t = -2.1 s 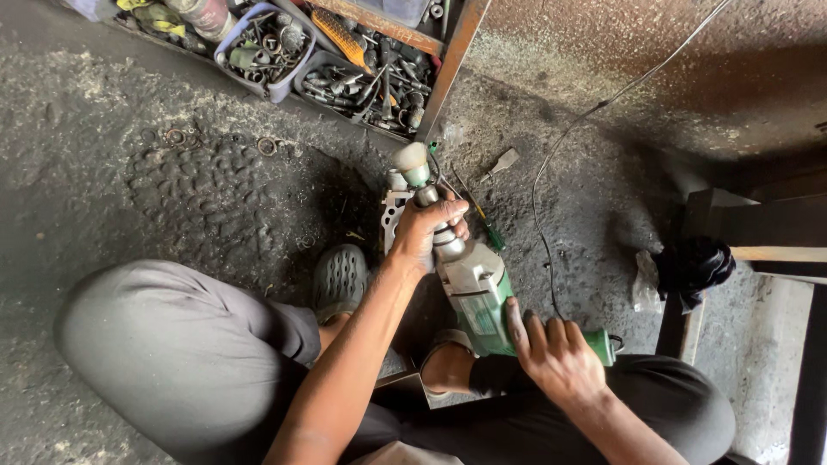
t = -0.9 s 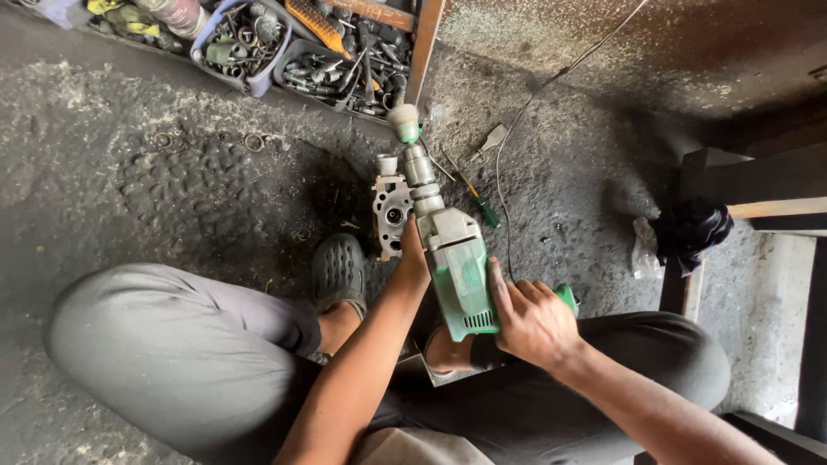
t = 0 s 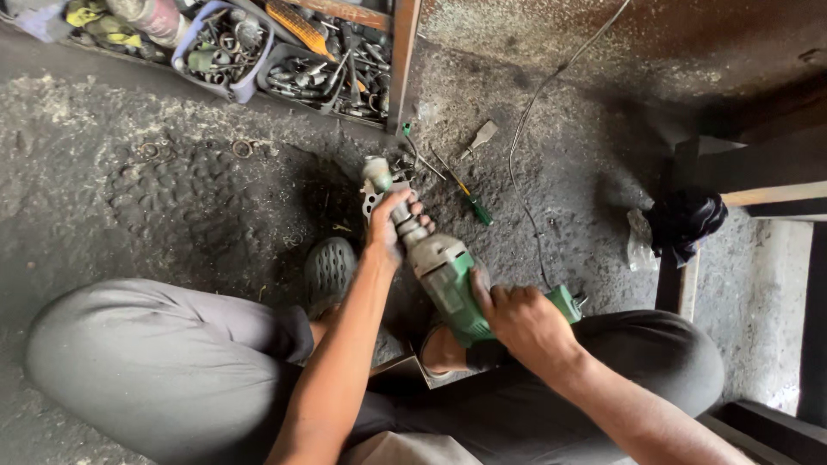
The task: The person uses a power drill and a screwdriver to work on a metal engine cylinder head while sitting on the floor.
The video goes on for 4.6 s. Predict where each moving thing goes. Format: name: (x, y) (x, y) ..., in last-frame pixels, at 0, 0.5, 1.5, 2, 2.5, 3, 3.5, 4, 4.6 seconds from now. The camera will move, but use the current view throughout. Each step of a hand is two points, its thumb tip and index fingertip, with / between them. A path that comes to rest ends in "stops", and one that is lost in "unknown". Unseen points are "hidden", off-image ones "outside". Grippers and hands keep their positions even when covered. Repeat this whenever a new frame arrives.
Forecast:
green power drill: (450, 280) (473, 300) (506, 322) stops
metal engine cylinder head: (373, 200) (373, 200) (408, 235) (430, 217) (426, 224) (414, 216) (411, 218) (411, 213) (422, 215)
left hand: (408, 191)/(414, 198) (463, 242)/(460, 253) (378, 191)/(358, 204) (415, 163)/(395, 167) (421, 173)/(402, 171) (407, 164)/(386, 158) (404, 164)/(393, 166) (421, 245)/(387, 231) (449, 228)/(426, 251)
right hand: (507, 313)/(478, 271) (519, 352)/(498, 305) (535, 359)/(524, 316) (536, 362)/(522, 315) (536, 368)/(524, 319) stops

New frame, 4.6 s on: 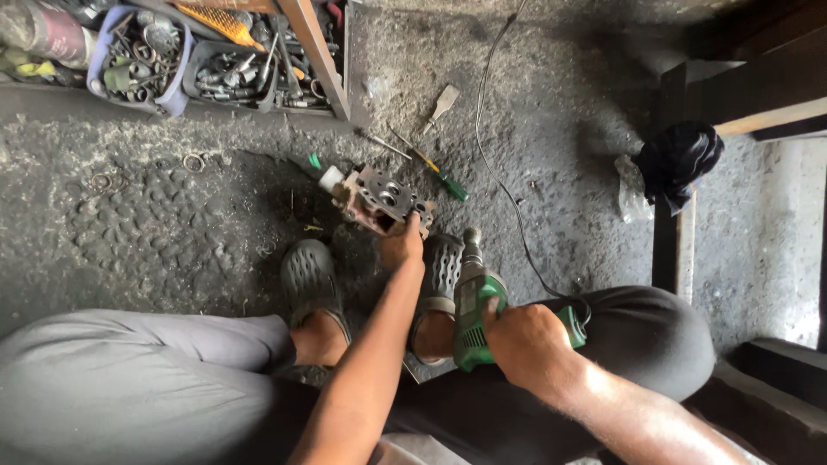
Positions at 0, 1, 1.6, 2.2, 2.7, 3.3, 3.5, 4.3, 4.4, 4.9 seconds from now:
green power drill: (478, 307) (452, 351) (424, 337) (412, 337) (379, 327) (375, 327) (376, 329) (377, 330) (378, 324) (385, 331)
left hand: (417, 210)/(400, 237) (432, 270)/(443, 289) (411, 279)/(423, 286) (405, 280)/(410, 287) (389, 276)/(393, 285) (386, 265)/(388, 275) (385, 263)/(388, 271) (394, 271)/(398, 276) (393, 271)/(395, 280) (395, 273)/(396, 283)
right hand: (513, 348)/(496, 297) (531, 411)/(478, 326) (468, 366)/(438, 308) (438, 389)/(418, 315) (392, 365)/(387, 317) (386, 361)/(381, 317) (389, 359)/(382, 315) (388, 379)/(387, 315) (390, 372)/(387, 311) (397, 378)/(393, 315)

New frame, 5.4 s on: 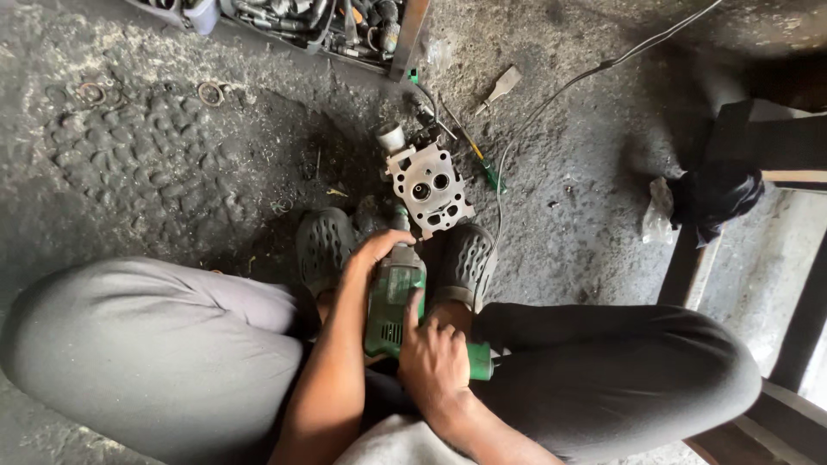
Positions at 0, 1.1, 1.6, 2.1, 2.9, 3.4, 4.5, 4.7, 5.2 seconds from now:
green power drill: (395, 300) (397, 306) (400, 305) (402, 315) (472, 324) (467, 324) (412, 304) (413, 303) (408, 295)
left hand: (409, 239)/(408, 247) (415, 251)/(410, 260) (420, 251)/(414, 259) (423, 256)/(418, 265) (458, 263)/(463, 269) (448, 264)/(452, 272) (421, 249)/(420, 259) (414, 248)/(415, 257) (416, 234)/(416, 245)
right hand: (418, 337)/(425, 287) (414, 360)/(432, 294) (417, 368)/(436, 297) (418, 357)/(430, 309) (534, 380)/(507, 297) (523, 372)/(490, 296) (436, 359)/(436, 287) (442, 350)/(437, 283) (433, 342)/(431, 283)

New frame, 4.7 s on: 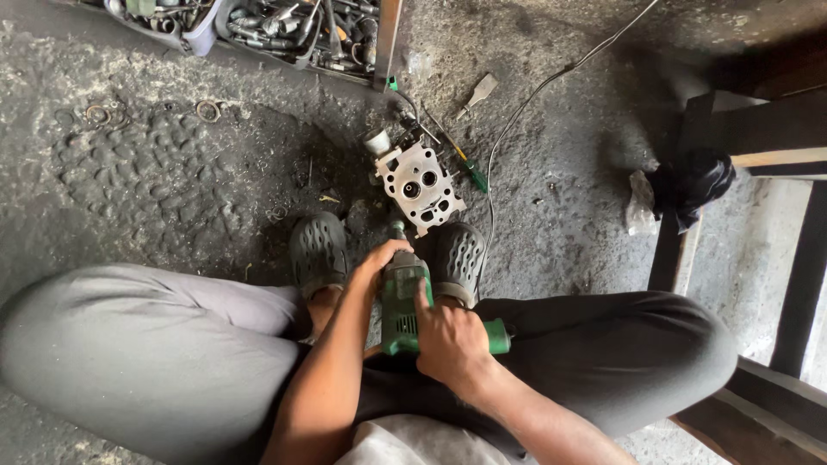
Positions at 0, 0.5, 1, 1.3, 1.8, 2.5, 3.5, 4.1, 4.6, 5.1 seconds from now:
green power drill: (406, 301) (401, 294) (395, 287) (393, 274) (413, 270) (549, 267) (562, 274) (558, 274) stops
metal engine cylinder head: (419, 186) (419, 186) (419, 186) (419, 186) (419, 186) (419, 186) (450, 209) (423, 187) (413, 163) (414, 160)
left hand: (408, 249)/(410, 258) (410, 236)/(410, 247) (399, 226)/(399, 233) (402, 211)/(404, 213) (406, 203)/(399, 207) (440, 202)/(432, 204) (437, 200)/(423, 173) (403, 141)/(387, 163) (389, 92)/(373, 95) (410, 91)/(372, 92)
right hand: (430, 344)/(425, 278) (423, 337)/(420, 278) (417, 325)/(412, 271) (414, 321)/(410, 265) (419, 333)/(431, 252) (601, 305)/(556, 243) (604, 308)/(561, 248) stops

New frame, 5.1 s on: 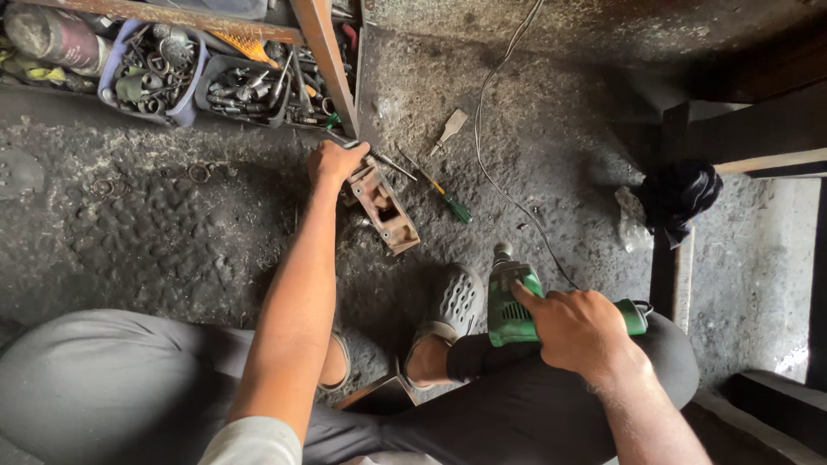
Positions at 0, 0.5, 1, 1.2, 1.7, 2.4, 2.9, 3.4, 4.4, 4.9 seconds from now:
left hand: (367, 146)/(334, 152) (374, 152)/(359, 152) (383, 133)/(368, 140) (382, 134)/(362, 139) (371, 153)/(347, 143) (348, 178)/(324, 175) (395, 147)/(371, 154) (386, 155)/(363, 163) (394, 180)/(351, 136) (398, 187)/(351, 146)

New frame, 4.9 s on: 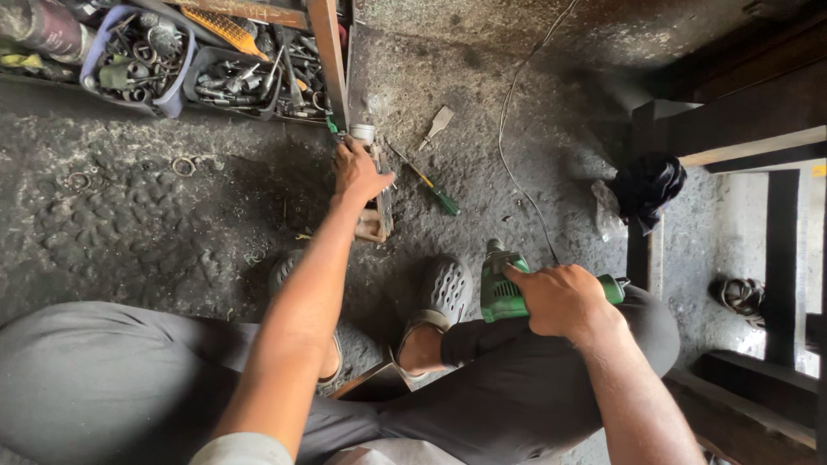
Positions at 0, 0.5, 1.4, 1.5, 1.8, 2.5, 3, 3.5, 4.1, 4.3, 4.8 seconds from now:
metal engine cylinder head: (373, 196) (411, 172) (404, 178) (398, 179) (380, 173) (381, 174) (381, 174) (393, 177) (391, 217) (396, 209) (400, 210)
small dark metal cylinder: hidden hidden hidden hidden (348, 214) (349, 215) (363, 105) (429, 37) stops
left hand: (391, 176)/(344, 135) (411, 197)/(398, 155) (391, 206)/(368, 156) (387, 206)/(368, 171) (348, 196)/(345, 176) (365, 233)/(333, 211) (379, 118)/(353, 104) (416, 131)/(403, 108) (391, 219)/(366, 186) (393, 211)/(365, 181) (397, 212)/(366, 183)

